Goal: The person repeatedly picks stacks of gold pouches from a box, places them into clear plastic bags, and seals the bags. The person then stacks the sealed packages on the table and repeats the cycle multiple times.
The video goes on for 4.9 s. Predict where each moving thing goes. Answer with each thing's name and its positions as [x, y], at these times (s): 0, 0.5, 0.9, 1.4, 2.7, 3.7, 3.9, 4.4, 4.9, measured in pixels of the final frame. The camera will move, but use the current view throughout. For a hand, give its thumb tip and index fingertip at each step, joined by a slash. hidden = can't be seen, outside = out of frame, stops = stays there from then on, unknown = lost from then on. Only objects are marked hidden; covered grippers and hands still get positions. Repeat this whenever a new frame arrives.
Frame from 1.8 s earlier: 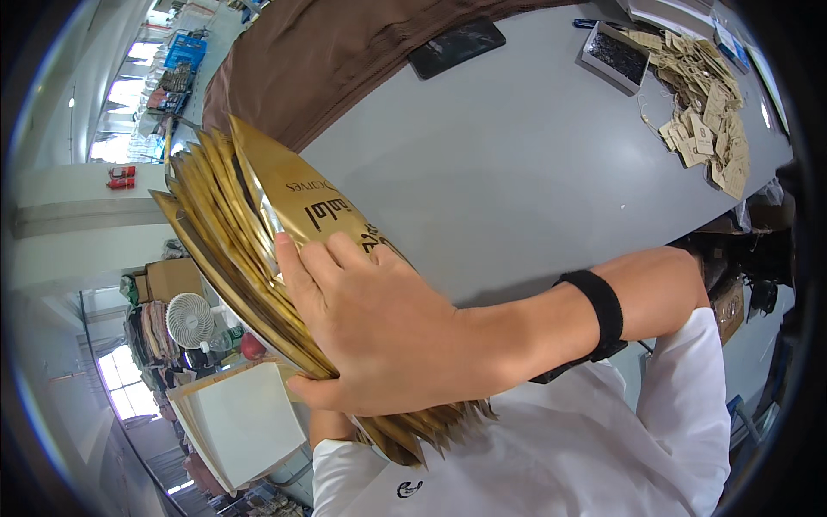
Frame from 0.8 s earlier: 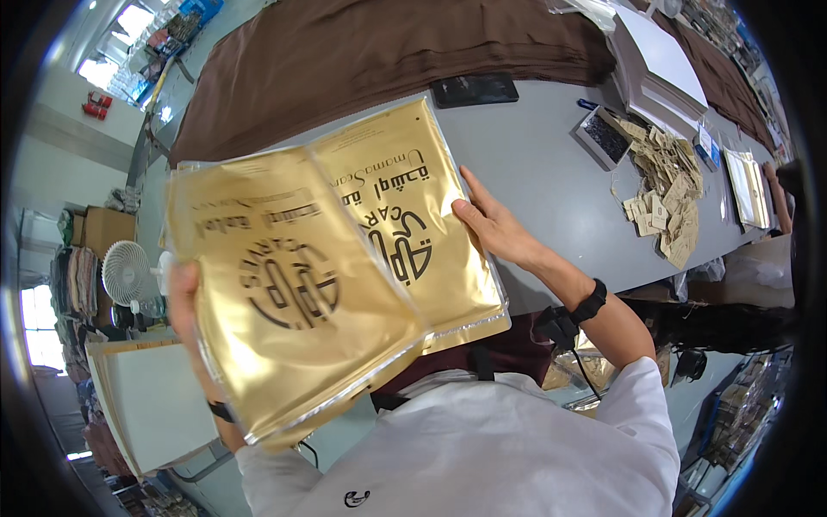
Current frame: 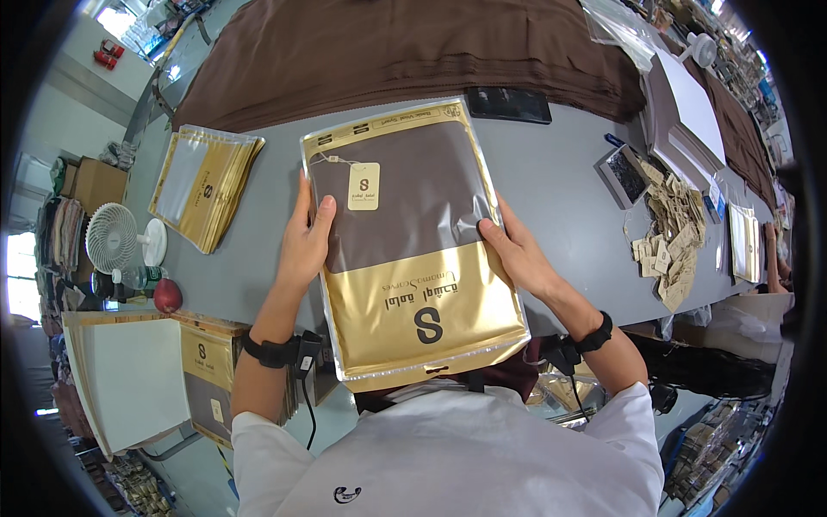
stack of gold pouches: [413, 246] [398, 252] [384, 268] [386, 272] [416, 243] [419, 280] stops
clear plastic bag: hidden [622, 24] [622, 24] [611, 25] [352, 48] [334, 86] [331, 85] [326, 89] [322, 91]
left hand: [329, 200]/[306, 177] [275, 228]/[289, 219] [279, 259]/[284, 251] [285, 264]/[288, 258] [319, 122]/[307, 101] [322, 193]/[321, 182] [321, 189]/[318, 183] [310, 173]/[309, 179] [323, 189]/[285, 175]
right hand: [480, 222]/[481, 188] [551, 106]/[552, 92] [591, 55]/[594, 41] [584, 49]/[585, 49] [365, 145]/[390, 139] [374, 209]/[399, 193] [373, 207]/[395, 193] [376, 209]/[390, 187] [485, 160]/[500, 146]

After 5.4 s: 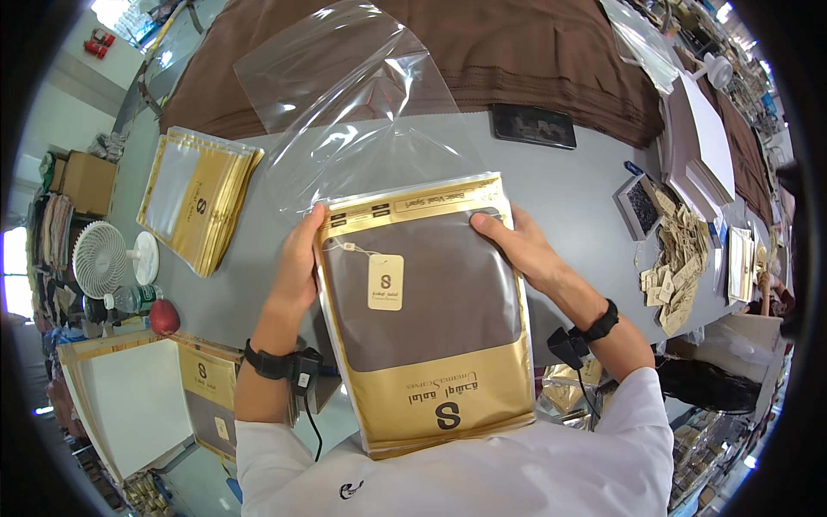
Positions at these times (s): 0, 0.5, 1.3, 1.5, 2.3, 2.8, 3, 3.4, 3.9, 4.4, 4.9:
stack of gold pouches: [426, 321] [426, 314] [429, 314] [430, 315] [431, 313] [431, 322] [429, 317] [428, 316] [425, 310] [424, 306] [422, 303]
clear plastic bag: [355, 110] [364, 102] [380, 108] [384, 106] [383, 114] [398, 120] [390, 117] [391, 115] [388, 109] [397, 117] [403, 128]
left hand: [316, 207]/[342, 213] [319, 211]/[339, 215] [448, 256]/[471, 203] [446, 255]/[473, 201] [322, 254]/[323, 236] [322, 272]/[323, 264] [317, 268]/[322, 258] [329, 254]/[331, 247] [312, 257]/[313, 244] [319, 266]/[317, 249] [315, 293]/[320, 281]
right hand: [476, 213]/[479, 208] [488, 177]/[473, 190] [493, 174]/[493, 168] [499, 180]/[501, 173] [507, 203]/[504, 195] [518, 244]/[519, 238] [509, 215]/[510, 201] [497, 193]/[500, 206] [498, 192]/[496, 176] [502, 192]/[508, 186] [509, 227]/[509, 199]

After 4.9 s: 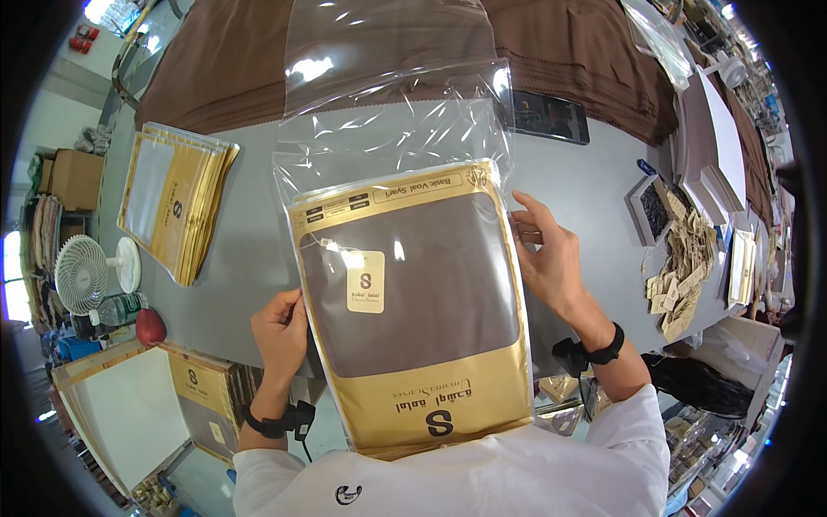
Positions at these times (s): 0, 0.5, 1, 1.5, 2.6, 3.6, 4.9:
stack of gold pouches: [416, 314] [411, 320] [408, 327] [412, 349] [404, 355] [382, 325] [337, 213]
clear plastic bag: [394, 116] [393, 132] [382, 212] [395, 253] [380, 240] [370, 229] [371, 221]
left hand: [301, 300]/[306, 287] [305, 297]/[307, 294] [333, 396]/[333, 388] [340, 390]/[339, 353] [331, 380]/[352, 356] [433, 336]/[428, 307] [441, 380]/[435, 352]
right hand: [513, 230]/[514, 199] [515, 232]/[512, 225] [524, 326]/[522, 311] [515, 336]/[513, 298] [432, 377]/[401, 373] [433, 351]/[403, 345] [393, 284]/[393, 267]

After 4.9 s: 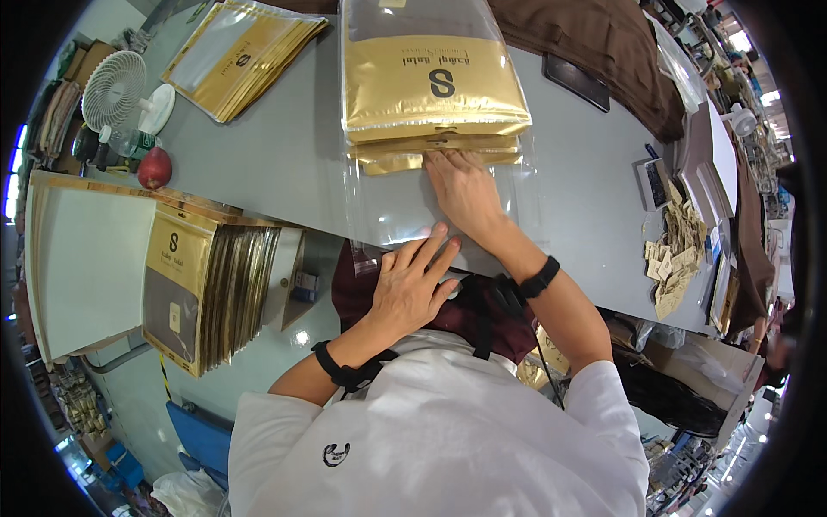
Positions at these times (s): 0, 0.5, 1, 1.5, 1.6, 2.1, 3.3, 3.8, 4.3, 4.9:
stack of gold pouches: [429, 62] [426, 58] [423, 50] [423, 80] [423, 80] [423, 80] [427, 85] [425, 84] [425, 81] [417, 81]
clear plastic bag: [433, 103] [432, 102] [430, 95] [435, 141] [434, 146] [428, 114] [424, 91] [423, 88] [424, 84] [417, 81]
left hand: [452, 282]/[456, 244] [452, 268]/[456, 236] [456, 271]/[459, 242] [383, 275]/[341, 250] [379, 263]/[360, 251] [371, 243]/[384, 255] [313, 180]/[319, 175] [301, 148]/[317, 146] [293, 115]/[311, 130] [318, 115]/[329, 130]
right hand: [431, 168]/[434, 157] [432, 156]/[434, 152] [418, 128]/[427, 127] [430, 224]/[429, 216] [414, 248]/[411, 240] [425, 301]/[424, 294] [526, 160]/[510, 162] [551, 117]/[532, 119] [551, 101]/[538, 101] [513, 97]/[510, 107]

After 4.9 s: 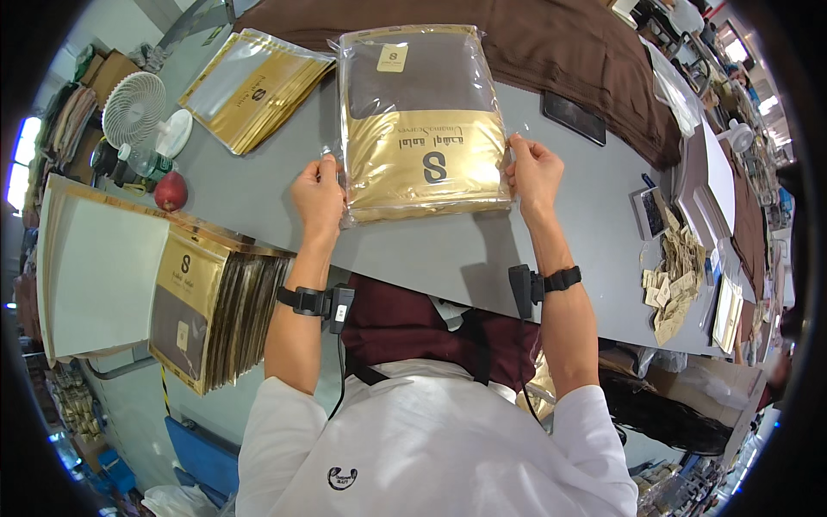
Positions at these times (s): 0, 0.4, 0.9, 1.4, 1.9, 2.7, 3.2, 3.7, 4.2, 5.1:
stack of gold pouches: [421, 123] [420, 117] [423, 145] [505, 273] [600, 419] hidden hidden hidden hidden hidden
clear plastic bag: [421, 123] [420, 119] [423, 145] [504, 272] [600, 419] hidden hidden hidden hidden hidden
stack of gold pouches: [186, 306] [186, 306] [186, 306] [186, 306] [186, 306] [186, 306] [180, 310] [179, 308] [178, 329] [324, 309]
left hand: [328, 153]/[339, 168] [306, 162]/[272, 158] [359, 201]/[353, 185] [401, 317]/[403, 292] [567, 415]/[574, 395] [262, 325]/[270, 321] [204, 327]/[220, 322] [197, 319]/[205, 310] [206, 355]/[207, 341] unknown
right hand: [512, 137]/[509, 146] [548, 143]/[568, 137] [486, 182]/[491, 186] [534, 350]/[545, 320] [545, 466]/[549, 458] [491, 287]/[480, 277] [487, 266]/[478, 256] [490, 266]/[480, 257] [479, 267]/[472, 258] [428, 274]/[406, 229]

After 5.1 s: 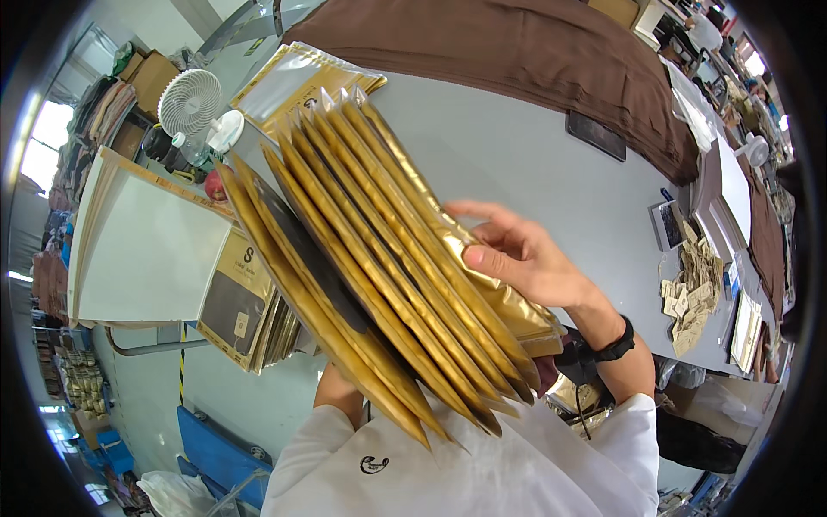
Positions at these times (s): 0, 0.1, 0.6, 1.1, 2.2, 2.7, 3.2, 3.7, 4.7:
stack of gold pouches: [381, 265] [391, 264] [405, 266] [400, 267] [465, 217] [533, 186] [530, 196] [501, 202] [489, 201]
right hand: [466, 253]/[447, 219] [484, 249]/[466, 225] [474, 262]/[467, 244] [471, 265]/[454, 251] [423, 335]/[415, 272] [526, 255]/[526, 207] [554, 220]/[559, 192] [624, 155]/[630, 141] [661, 121]/[669, 114]

